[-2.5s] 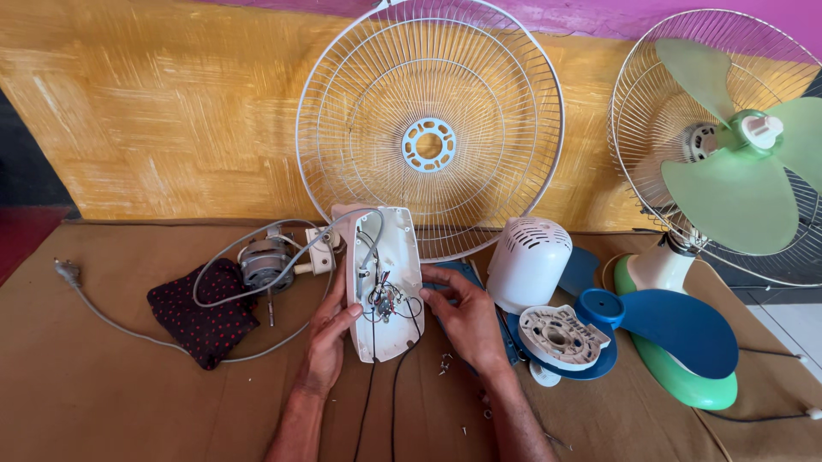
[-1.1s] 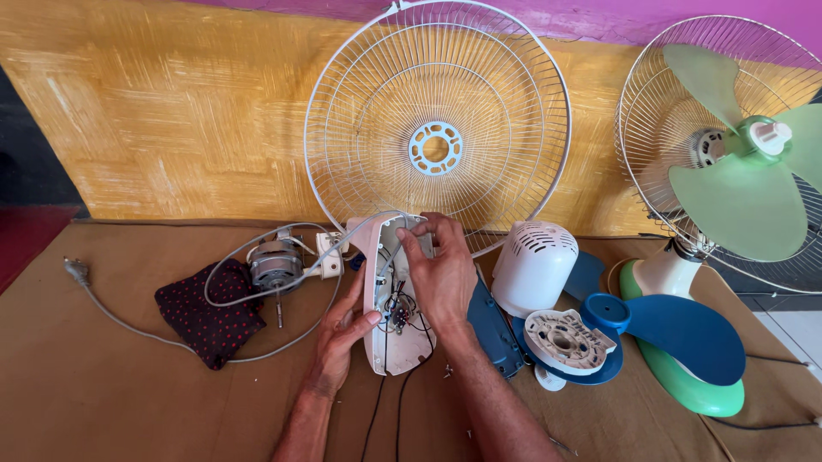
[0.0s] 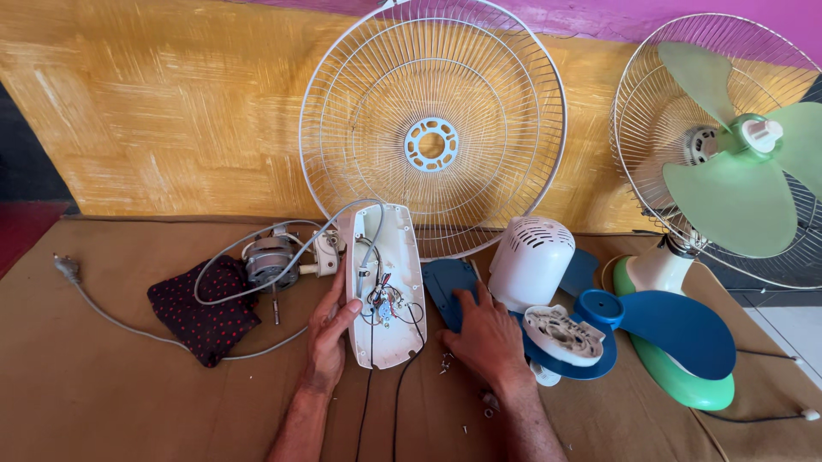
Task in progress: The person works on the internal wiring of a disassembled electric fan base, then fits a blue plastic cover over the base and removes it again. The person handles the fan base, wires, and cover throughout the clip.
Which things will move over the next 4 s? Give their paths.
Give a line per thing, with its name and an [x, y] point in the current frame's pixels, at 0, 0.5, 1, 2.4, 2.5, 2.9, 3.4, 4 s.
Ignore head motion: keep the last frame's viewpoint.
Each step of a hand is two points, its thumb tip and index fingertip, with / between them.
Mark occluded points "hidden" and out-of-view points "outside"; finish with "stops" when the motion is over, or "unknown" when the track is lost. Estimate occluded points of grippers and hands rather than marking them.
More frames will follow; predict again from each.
white fan base housing: [384, 285] [384, 286] [382, 285] [364, 288] [364, 288] [377, 290] [397, 238] [379, 287]
blue plastic base cover: [455, 295] [465, 278] [459, 251] [406, 291] [407, 291] [426, 293] [370, 305] [403, 270]
left hand: [358, 304]/[351, 257] [356, 302]/[351, 258] [350, 300]/[346, 257] [359, 297]/[356, 256] [360, 298]/[356, 257] [362, 301]/[355, 259] [358, 311]/[364, 282] [358, 299]/[352, 255]
right hand: [441, 339]/[460, 291] [471, 299]/[481, 292] [488, 278]/[495, 264] [425, 284]/[440, 248] [427, 284]/[441, 249] [448, 281]/[457, 247] [350, 340]/[391, 268] [420, 306]/[426, 279]

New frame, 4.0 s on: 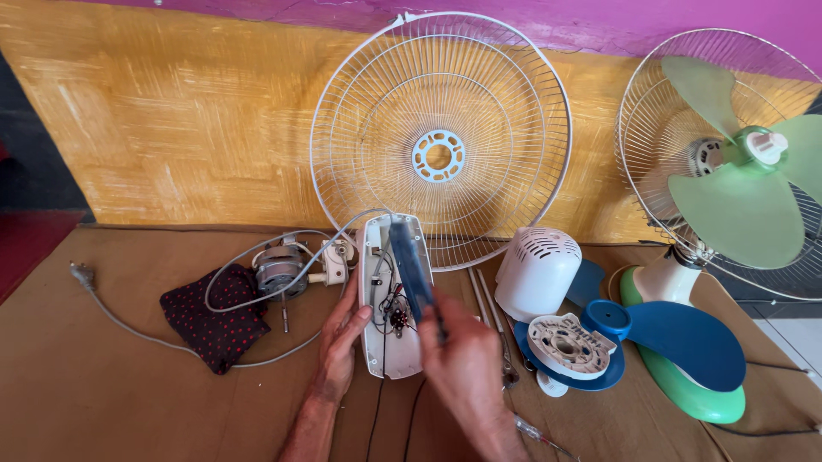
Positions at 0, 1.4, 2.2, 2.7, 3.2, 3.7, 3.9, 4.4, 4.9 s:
blue plastic base cover: [414, 280] [401, 298] [405, 298] [390, 292] [387, 299] stops
grey motor cable: [344, 227] [344, 227] [344, 227] [344, 227] [344, 227] [334, 229] [302, 225] [287, 231] [326, 225]
left hand: [368, 308]/[363, 265] [363, 306]/[364, 269] [372, 311]/[368, 271] [369, 314]/[349, 268] [379, 292]/[352, 255] [359, 237]/[345, 222] [355, 211]/[364, 211] [349, 205]/[355, 216] [383, 293]/[356, 255]
right hand: [430, 315]/[435, 290] [430, 289]/[433, 262] [419, 284]/[435, 258] [423, 291]/[423, 278] [414, 312]/[416, 286] stops

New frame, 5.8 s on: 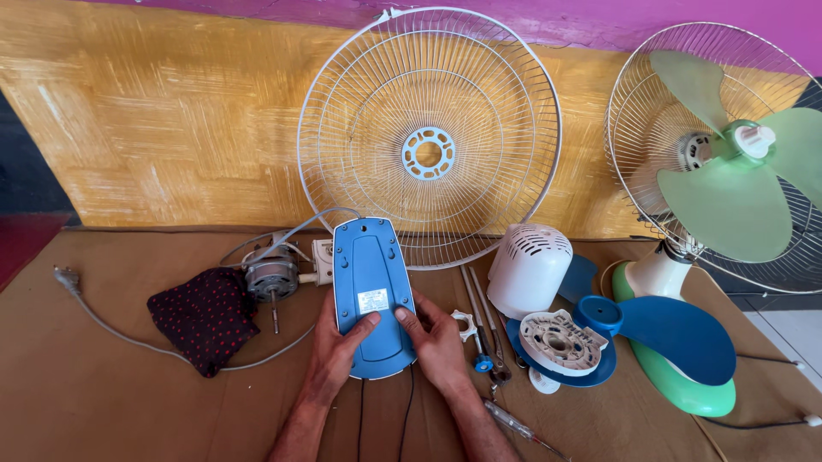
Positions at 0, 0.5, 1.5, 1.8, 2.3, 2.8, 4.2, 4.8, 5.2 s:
clear tester screwdriver: [512, 421] [512, 421] [512, 421] [510, 420] [484, 339] [457, 253] [544, 420] hidden hidden
left hand: [375, 315]/[362, 282] [331, 297]/[353, 279] [333, 299]/[355, 280] [333, 299]/[355, 279] [336, 297]/[358, 278] [334, 298]/[353, 278] [334, 298]/[354, 281] [330, 301]/[357, 285] [334, 293]/[359, 285]
right hand: [398, 312]/[402, 287] [396, 311]/[414, 278] [462, 364]/[468, 355] [480, 391]/[483, 381] [490, 394]/[481, 383] [481, 266]/[486, 248] [467, 449]/[474, 449] [445, 350]/[445, 346] [480, 371]/[472, 369]

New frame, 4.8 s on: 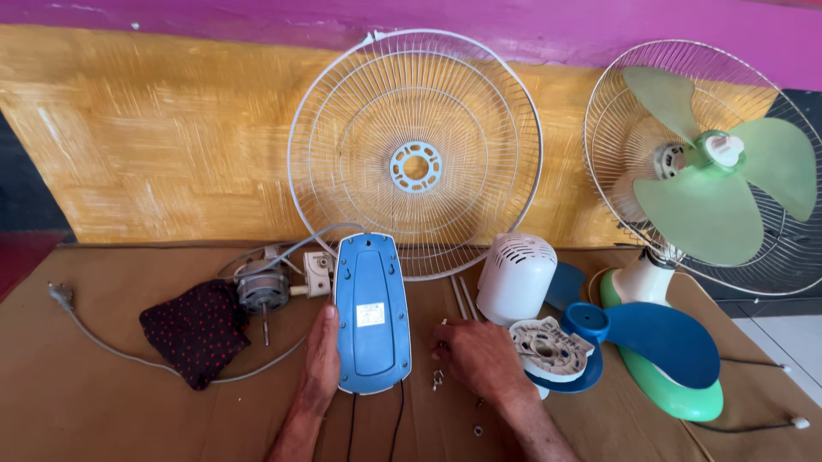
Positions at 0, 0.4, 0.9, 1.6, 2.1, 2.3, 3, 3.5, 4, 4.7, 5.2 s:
stubby blue screwdriver: [474, 363] [474, 365] [475, 368] [433, 323] [428, 323] [428, 323] [428, 323] [428, 323] [416, 324] [447, 309] [426, 349]
right hand: [438, 352]/[439, 348] [473, 372]/[465, 370] [491, 396]/[485, 392] [447, 346]/[445, 338] [488, 375]/[484, 379] [466, 355]/[458, 347] [436, 342]/[434, 338] [450, 358]/[435, 342] [438, 333]/[434, 322] [450, 319]/[447, 308] [440, 348]/[441, 314]

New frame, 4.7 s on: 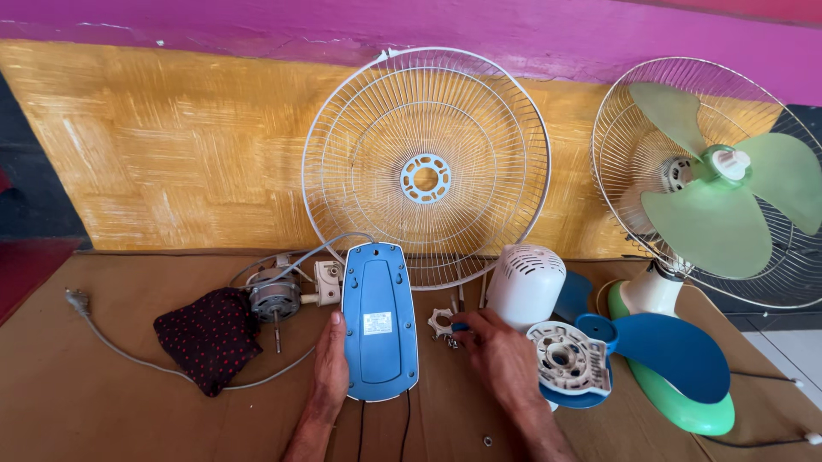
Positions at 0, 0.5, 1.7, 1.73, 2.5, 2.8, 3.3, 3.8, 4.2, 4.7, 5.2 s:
stubby blue screwdriver: [457, 327] [435, 369] stops
grey motor cable: [321, 246] [321, 246] [321, 246] [321, 246] [321, 246] [321, 246] [321, 246] [321, 246] [321, 246] [283, 252] [339, 231]
left hand: [333, 315]/[361, 306] [333, 314]/[359, 307] [331, 313]/[360, 307] [331, 314]/[360, 307] [372, 329]/[361, 303] [374, 334]/[362, 306] [377, 334]/[364, 304] [372, 330]/[357, 302] [336, 293]/[333, 276] [360, 239]/[358, 229] [351, 235]/[333, 230]
right hand: [458, 337]/[456, 325] [449, 367]/[449, 332] [420, 308]/[422, 281] [418, 307]/[421, 280] [399, 329]/[412, 294] stops

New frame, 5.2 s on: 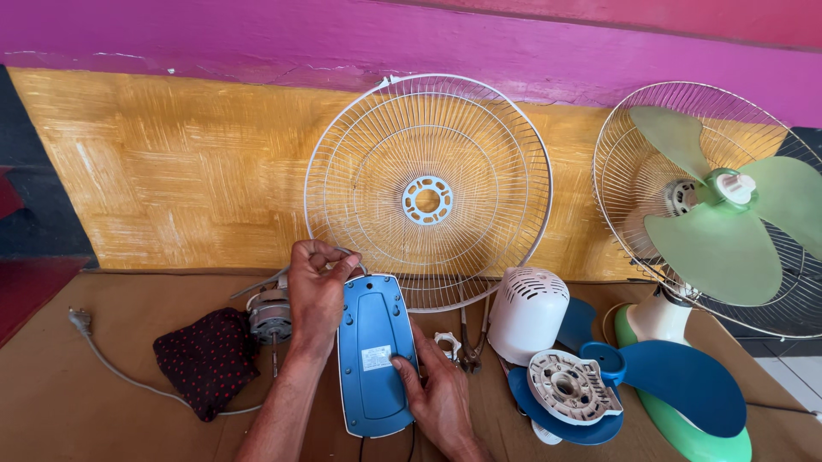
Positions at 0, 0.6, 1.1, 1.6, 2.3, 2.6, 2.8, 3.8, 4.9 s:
grey motor cable: [342, 253] [292, 272] [303, 278] [306, 276] [317, 281] [320, 276] [319, 272] [320, 280] [320, 281]
left hand: [353, 257]/[335, 252] [360, 265]/[365, 257] [362, 276]/[367, 263] [371, 282]/[377, 273] [365, 290]/[361, 271] [372, 279]/[377, 270] [375, 282]/[381, 273] [358, 322]/[344, 307] [359, 278]/[378, 279]
right hand: [396, 358]/[412, 321] [397, 359]/[413, 317] [387, 323]/[405, 285] [391, 327]/[409, 302] [394, 331]/[414, 307] stops

